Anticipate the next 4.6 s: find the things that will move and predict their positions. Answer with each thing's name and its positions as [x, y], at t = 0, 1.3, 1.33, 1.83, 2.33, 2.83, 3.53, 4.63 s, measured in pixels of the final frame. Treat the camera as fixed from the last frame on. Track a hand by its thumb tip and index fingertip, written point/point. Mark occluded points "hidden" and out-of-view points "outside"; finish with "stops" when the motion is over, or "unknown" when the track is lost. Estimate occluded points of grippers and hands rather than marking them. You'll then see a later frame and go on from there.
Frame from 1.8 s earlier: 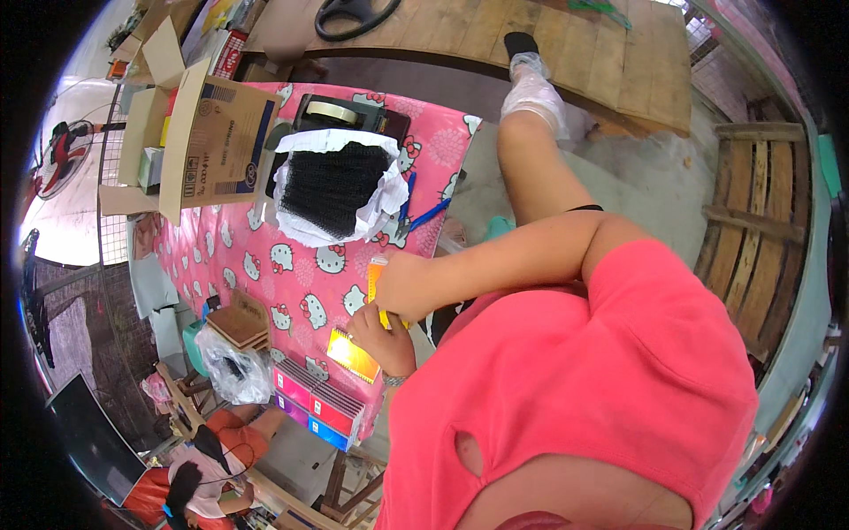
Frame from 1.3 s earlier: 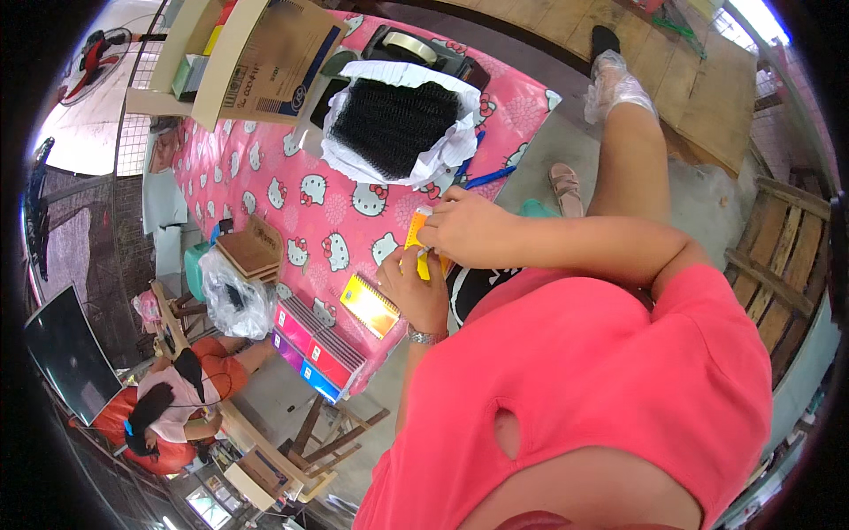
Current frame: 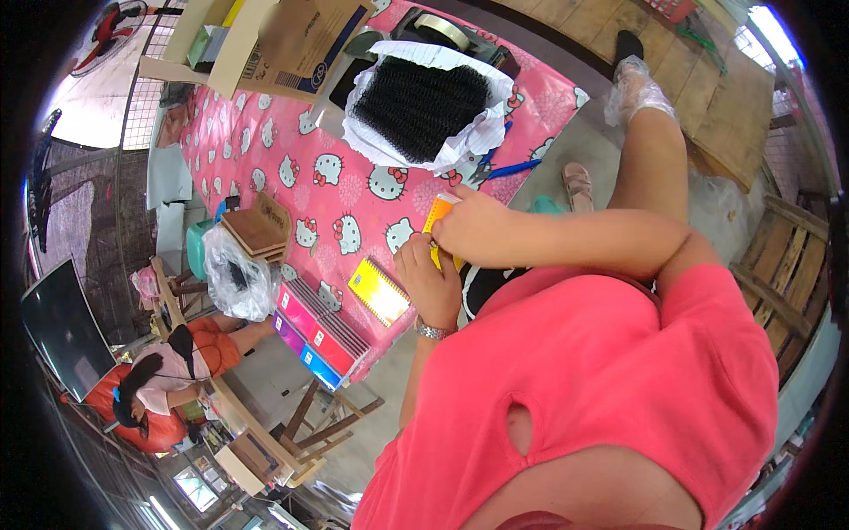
blue-handled pliers: [492, 167] [492, 167] [492, 167] [487, 166] [492, 182] [423, 267] [480, 189] [485, 176]
yellow-orange notebook: [436, 252] hidden hidden [423, 227] [425, 225] [427, 224] [364, 283] [373, 293]
black spiral binding coil: hidden hidden hidden [413, 223] [413, 222] [414, 224] [346, 291] hidden
left hand: [442, 251]/[431, 239] [418, 251]/[409, 243] [418, 251]/[409, 243] [403, 258]/[395, 252] [405, 258]/[397, 251] [411, 262]/[403, 253] [367, 312]/[361, 311] [426, 232]/[417, 225]
right hand: [460, 251]/[462, 246] [441, 262]/[433, 250] [438, 264]/[429, 251] [494, 195]/[493, 173] [499, 201]/[499, 184] [443, 282]/[436, 261] [489, 204]/[477, 186] [410, 96]/[396, 85]

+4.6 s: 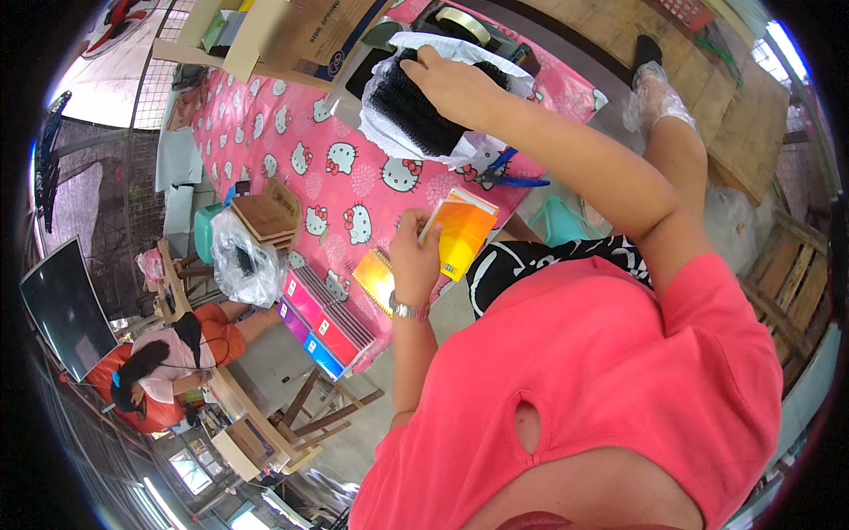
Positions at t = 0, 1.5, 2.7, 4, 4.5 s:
black spiral binding coil: hidden [477, 233] [476, 236] [457, 240] [458, 241]
left hand: [437, 226]/[429, 218] [466, 247]/[460, 236] [470, 247]/[463, 231] [463, 248]/[452, 234] [463, 248]/[449, 235]
right hand: [428, 88]/[414, 76] [501, 230]/[492, 230] [499, 239]/[480, 219] [483, 252]/[482, 236] [481, 250]/[485, 240]

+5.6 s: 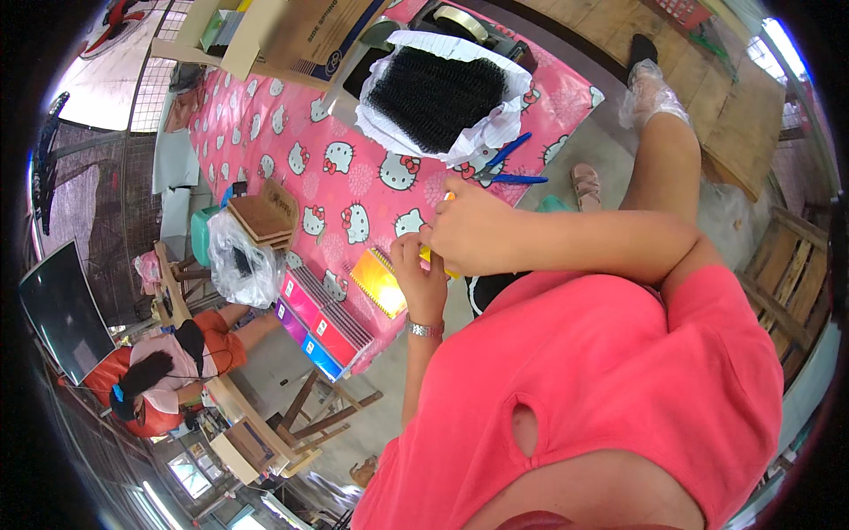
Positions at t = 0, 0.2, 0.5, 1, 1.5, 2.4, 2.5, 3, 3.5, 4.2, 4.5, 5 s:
blue-handled pliers: [501, 170] [501, 170] [501, 170] [501, 170] [501, 167] [431, 259] [432, 257] [444, 250] [468, 219] [510, 166] stops
yellow-orange notebook: [427, 252] [430, 246] [429, 246] [430, 232] [431, 219] [430, 214] [430, 213] [428, 228] [384, 284] stops
black spiral binding coil: [439, 242] [431, 243] [433, 243] [425, 227] [419, 215] [409, 220] [410, 218] [415, 226] [394, 277] [399, 275] [401, 266] [401, 266]
left hand: [435, 248]/[427, 236] [436, 246]/[428, 235] [434, 243]/[423, 235] [431, 243]/[418, 237] [411, 251]/[404, 246] [412, 255]/[406, 244] [412, 255]/[408, 244] [402, 263]/[395, 254] [354, 260]/[347, 250] [391, 264]/[366, 251] [427, 224]/[415, 212] [424, 228]/[421, 218]
right hand: [455, 253]/[452, 243] [454, 248]/[449, 237] [450, 247]/[447, 238] [444, 255]/[438, 244] [510, 180]/[514, 165] [444, 272]/[437, 249] [444, 272]/[438, 248] [453, 261]/[450, 244] [476, 170]/[471, 156] [429, 80]/[430, 79] [423, 73]/[422, 68] [459, 189]/[451, 178]

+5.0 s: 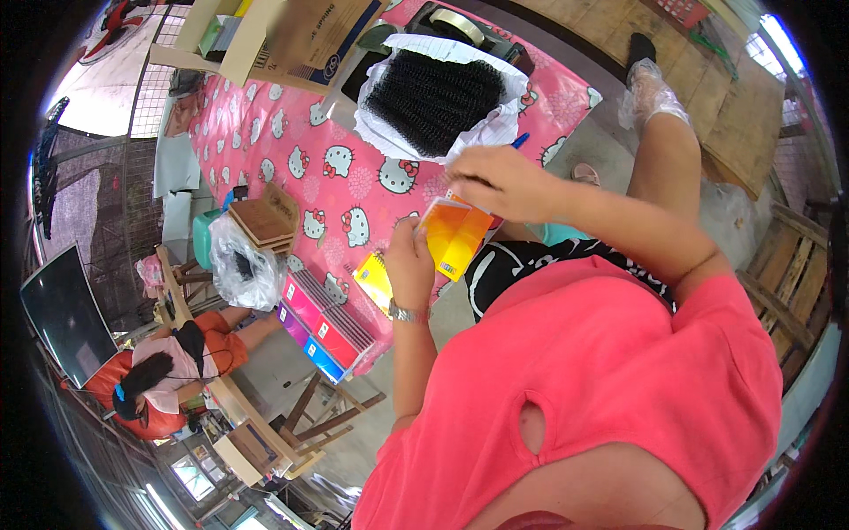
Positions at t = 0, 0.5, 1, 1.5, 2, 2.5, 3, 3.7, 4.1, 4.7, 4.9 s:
yellow-orange notebook: [442, 229] [453, 242] [458, 241] [459, 244] [464, 244] [451, 250] [449, 249] [443, 249] [427, 253] [445, 246] [443, 249]
black spiral binding coil: [447, 195] [464, 216] [475, 226] [472, 231] [472, 231] [451, 238] [453, 236] hidden hidden [438, 239] hidden
left hand: [422, 232]/[419, 222] [448, 237]/[449, 225] [451, 245]/[454, 230] [455, 245]/[458, 227] [457, 246]/[461, 228] [451, 246]/[443, 233] [458, 244]/[447, 231] [455, 246]/[440, 233] [439, 247]/[429, 235] [447, 243]/[437, 234] [447, 244]/[438, 234]
right hand: [454, 194]/[447, 182] [484, 220]/[470, 209] [496, 217]/[480, 219] [495, 228]/[482, 224] [485, 235]/[474, 221] [468, 248]/[463, 233] [477, 244]/[479, 233] [465, 249]/[464, 239] [452, 242]/[446, 234] [466, 239]/[467, 232] [466, 244]/[469, 239]

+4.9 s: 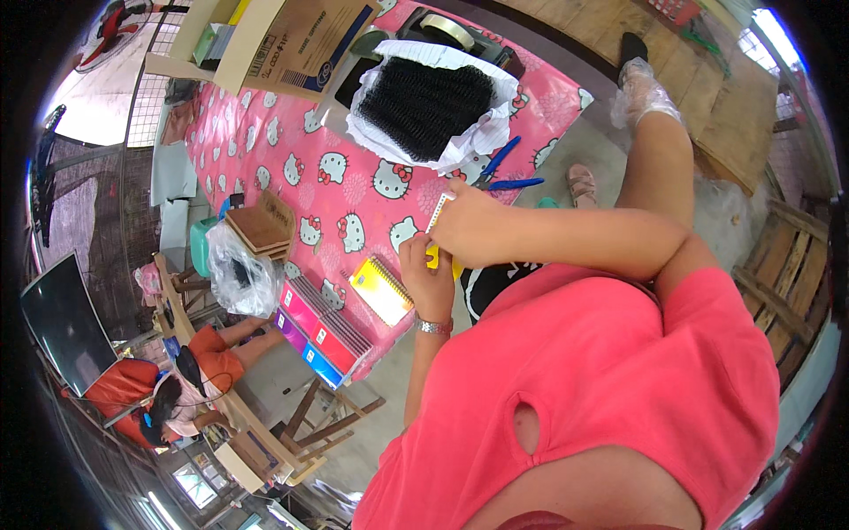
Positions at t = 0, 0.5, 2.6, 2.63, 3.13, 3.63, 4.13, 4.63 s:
blue-handled pliers: [496, 176] [496, 176] [430, 254] [430, 255] [434, 263] [496, 176] [493, 167] [493, 167]
yellow-orange notebook: [432, 250] [428, 251] [435, 220] [435, 221] [435, 219] [374, 289] stops
black spiral binding coil: hidden hidden [419, 223] [419, 224] [418, 223] [354, 298] [395, 280] [390, 278]
left hand: [442, 248]/[434, 238] [438, 247]/[426, 235] [416, 261]/[407, 252] [417, 261]/[407, 252] [420, 260]/[412, 250] [372, 315]/[364, 312] [379, 296]/[366, 293] [439, 220]/[432, 214]
right hand: [461, 247]/[463, 242] [447, 239]/[445, 231] [450, 267]/[449, 246] [450, 268]/[448, 246] [452, 277]/[453, 257] [502, 188]/[499, 170] [421, 98]/[422, 89] [403, 60]/[391, 54]

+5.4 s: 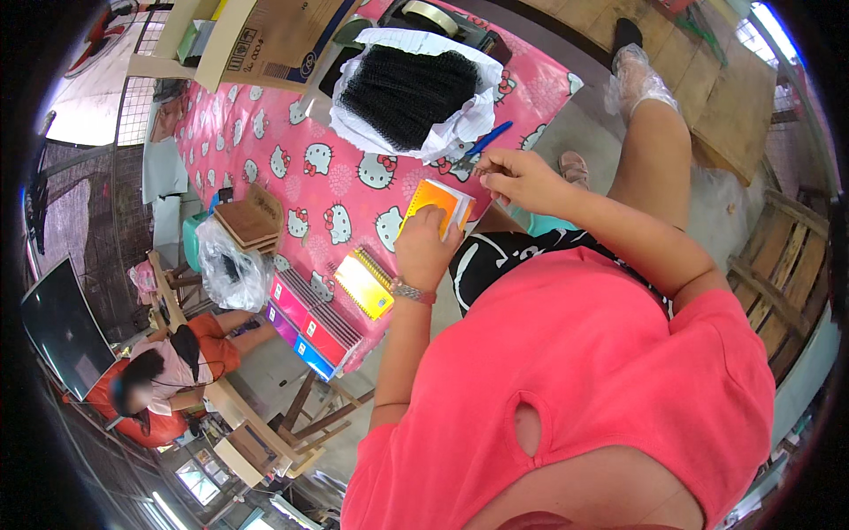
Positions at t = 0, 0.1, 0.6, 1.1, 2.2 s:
black spiral binding coil: [483, 207] [481, 218] [471, 216] [469, 225] [456, 206]
left hand: [454, 224]/[441, 214] [450, 224]/[441, 214] [438, 222]/[427, 202] [434, 216]/[429, 207] [448, 220]/[439, 211]
right hand: [484, 181]/[477, 177] [487, 188]/[480, 187] [460, 207]/[462, 194] [474, 218]/[463, 165] [478, 197]/[460, 197]

